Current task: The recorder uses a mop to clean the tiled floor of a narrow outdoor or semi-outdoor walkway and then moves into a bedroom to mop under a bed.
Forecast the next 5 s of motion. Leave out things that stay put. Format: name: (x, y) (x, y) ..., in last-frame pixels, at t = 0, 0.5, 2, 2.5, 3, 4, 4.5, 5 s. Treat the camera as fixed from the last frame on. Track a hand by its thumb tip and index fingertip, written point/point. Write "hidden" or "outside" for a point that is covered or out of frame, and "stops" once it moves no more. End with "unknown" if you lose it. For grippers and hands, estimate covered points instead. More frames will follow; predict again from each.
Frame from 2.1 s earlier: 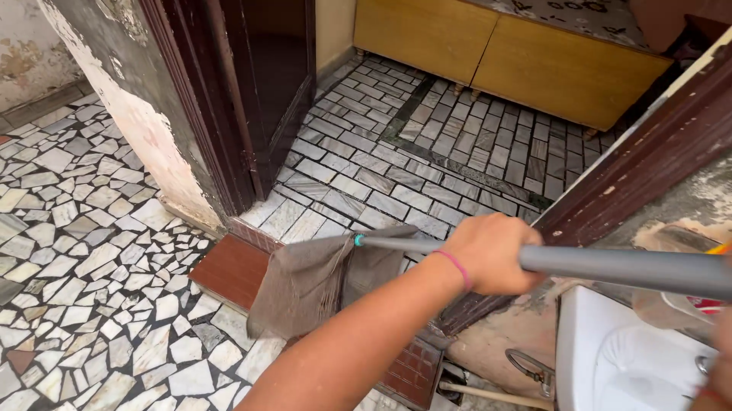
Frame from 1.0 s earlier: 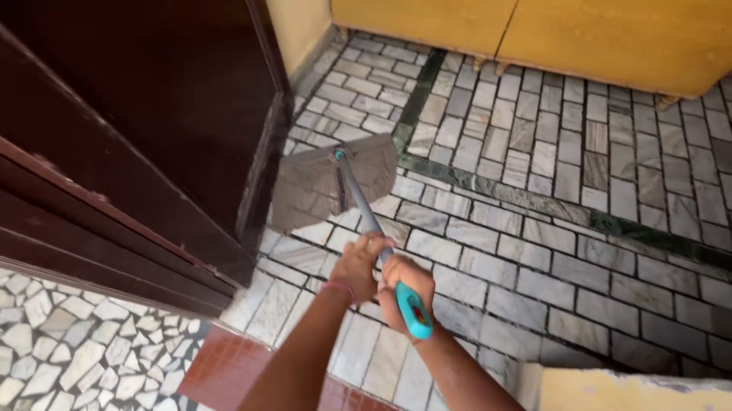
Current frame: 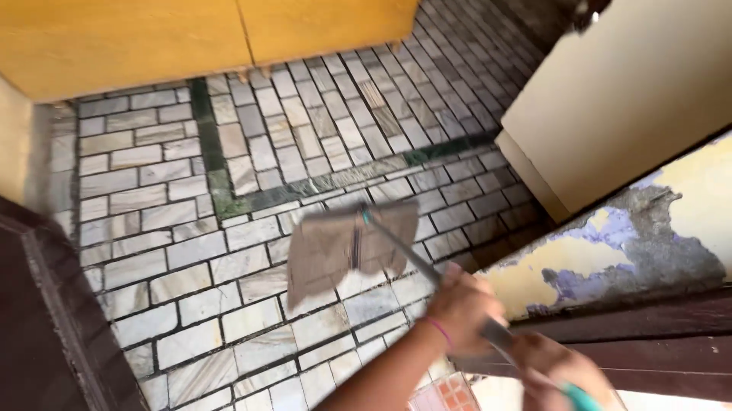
grey mop with teal grip and brown cloth: (409, 253) (421, 189) (507, 204) (504, 314) (394, 309) (165, 246) (125, 114) (62, 38)
left hand: (499, 336)/(489, 330) (452, 242)/(450, 234) (461, 250)/(476, 218) (555, 403)/(558, 377) (512, 380)/(505, 371) (235, 287)/(227, 262) (183, 172)/(181, 159) (143, 85)/(136, 77)
right hand: (498, 398)/(488, 390) (490, 263)/(487, 266) (499, 231)/(506, 237) outside unknown

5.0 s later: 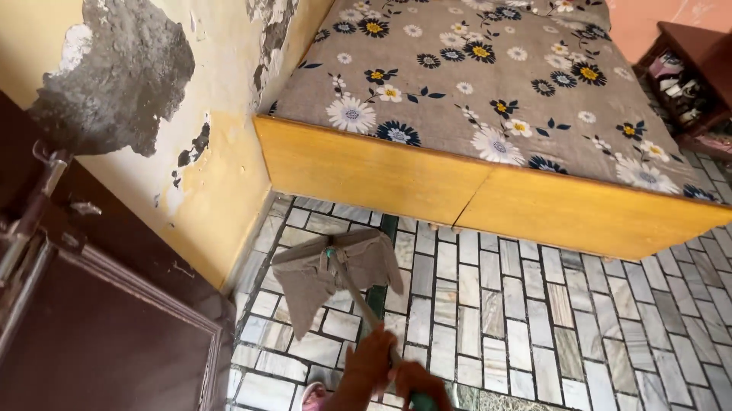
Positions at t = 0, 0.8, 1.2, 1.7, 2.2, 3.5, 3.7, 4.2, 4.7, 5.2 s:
grey mop with teal grip and brown cloth: (357, 297) (361, 193) (397, 199) (318, 200) (311, 138) outside outside outside (537, 402) (615, 305)
left hand: (398, 366)/(395, 345) (400, 235)/(399, 228) (472, 206)/(463, 209) (365, 183)/(361, 195) (371, 127)/(366, 129) (397, 337)/(387, 340) outside outside (577, 381)/(571, 370) (701, 368)/(698, 361)
right hand: (408, 379)/(409, 383) (426, 235)/(424, 236) (526, 166)/(518, 183) (391, 133)/(390, 136) (394, 79)/(390, 75) (428, 297)/(425, 297) outside outside (695, 389)/(697, 391) outside

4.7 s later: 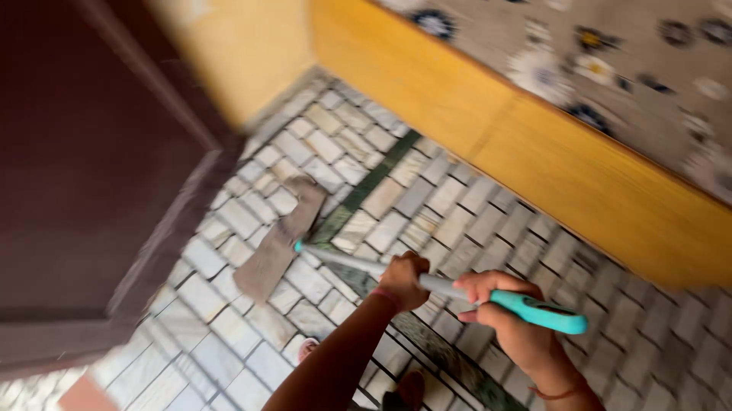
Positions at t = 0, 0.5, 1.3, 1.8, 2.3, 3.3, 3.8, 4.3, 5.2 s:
grey mop with teal grip and brown cloth: (352, 261) (536, 265) (512, 293) outside outside (686, 366) outside outside hidden
left hand: (424, 287)/(426, 277) (576, 356)/(582, 351) (493, 380)/(503, 388) outside unknown
right hand: (479, 304)/(478, 305) outside outside unknown

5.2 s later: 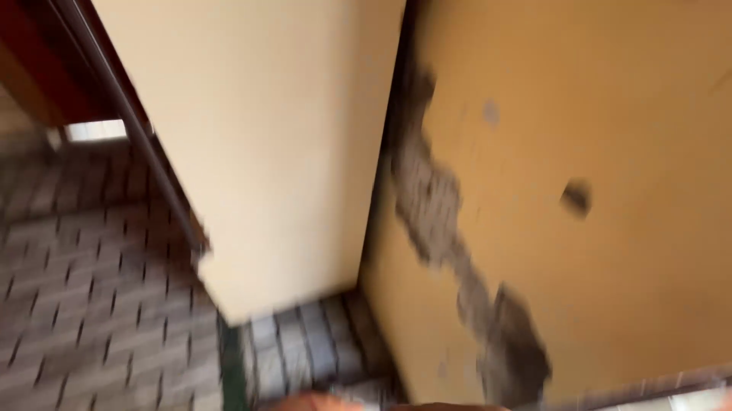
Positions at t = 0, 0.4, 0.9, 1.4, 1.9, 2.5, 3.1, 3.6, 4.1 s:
grey mop with teal grip and brown cloth: hidden hidden hidden hidden outside (397, 388) (387, 406) (325, 370) outside
left hand: (363, 397)/(363, 388) (546, 114)/(580, 48) (615, 41)/outside (355, 370)/(417, 330) outside (401, 386)/(404, 387) (430, 375)/(417, 394) outside/(384, 405) outside
right hand: outside/(367, 355) outside outside (510, 381)/(486, 322) outside (411, 351)/(425, 374) outside outside (387, 381)/(389, 407)

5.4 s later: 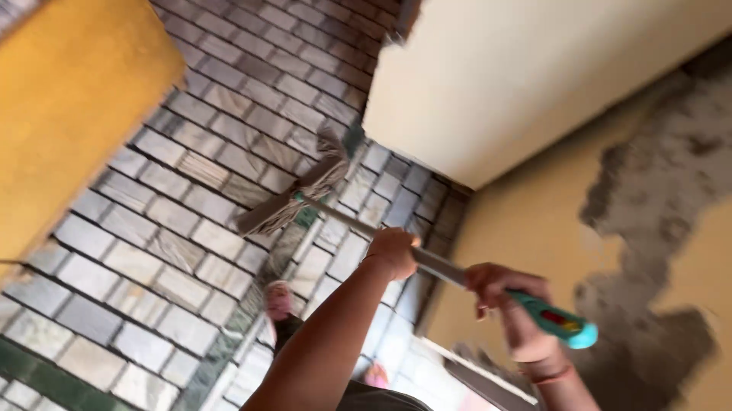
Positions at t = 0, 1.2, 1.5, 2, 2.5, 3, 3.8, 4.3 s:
grey mop with teal grip and brown cloth: (349, 221) outside outside outside outside outside outside outside
left hand: (410, 255)/(411, 253) outside outside outside outside outside outside outside
right hand: (485, 291)/(482, 305) outside outside outside outside outside outside outside

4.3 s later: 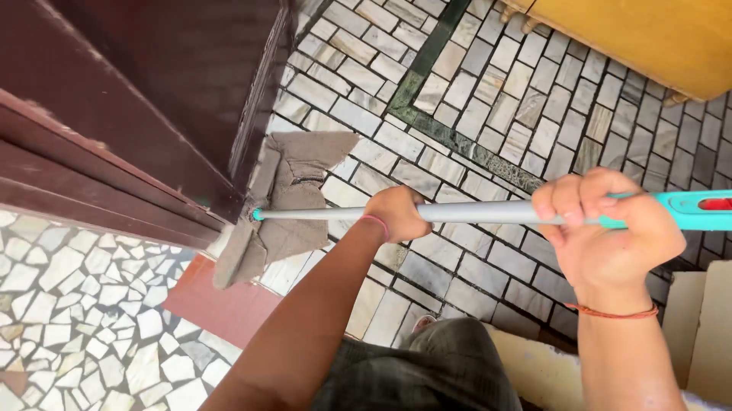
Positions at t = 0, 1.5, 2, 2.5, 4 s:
grey mop with teal grip and brown cloth: (326, 213) (597, 403) outside outside outside
left hand: (425, 229)/(423, 213) outside outside outside outside

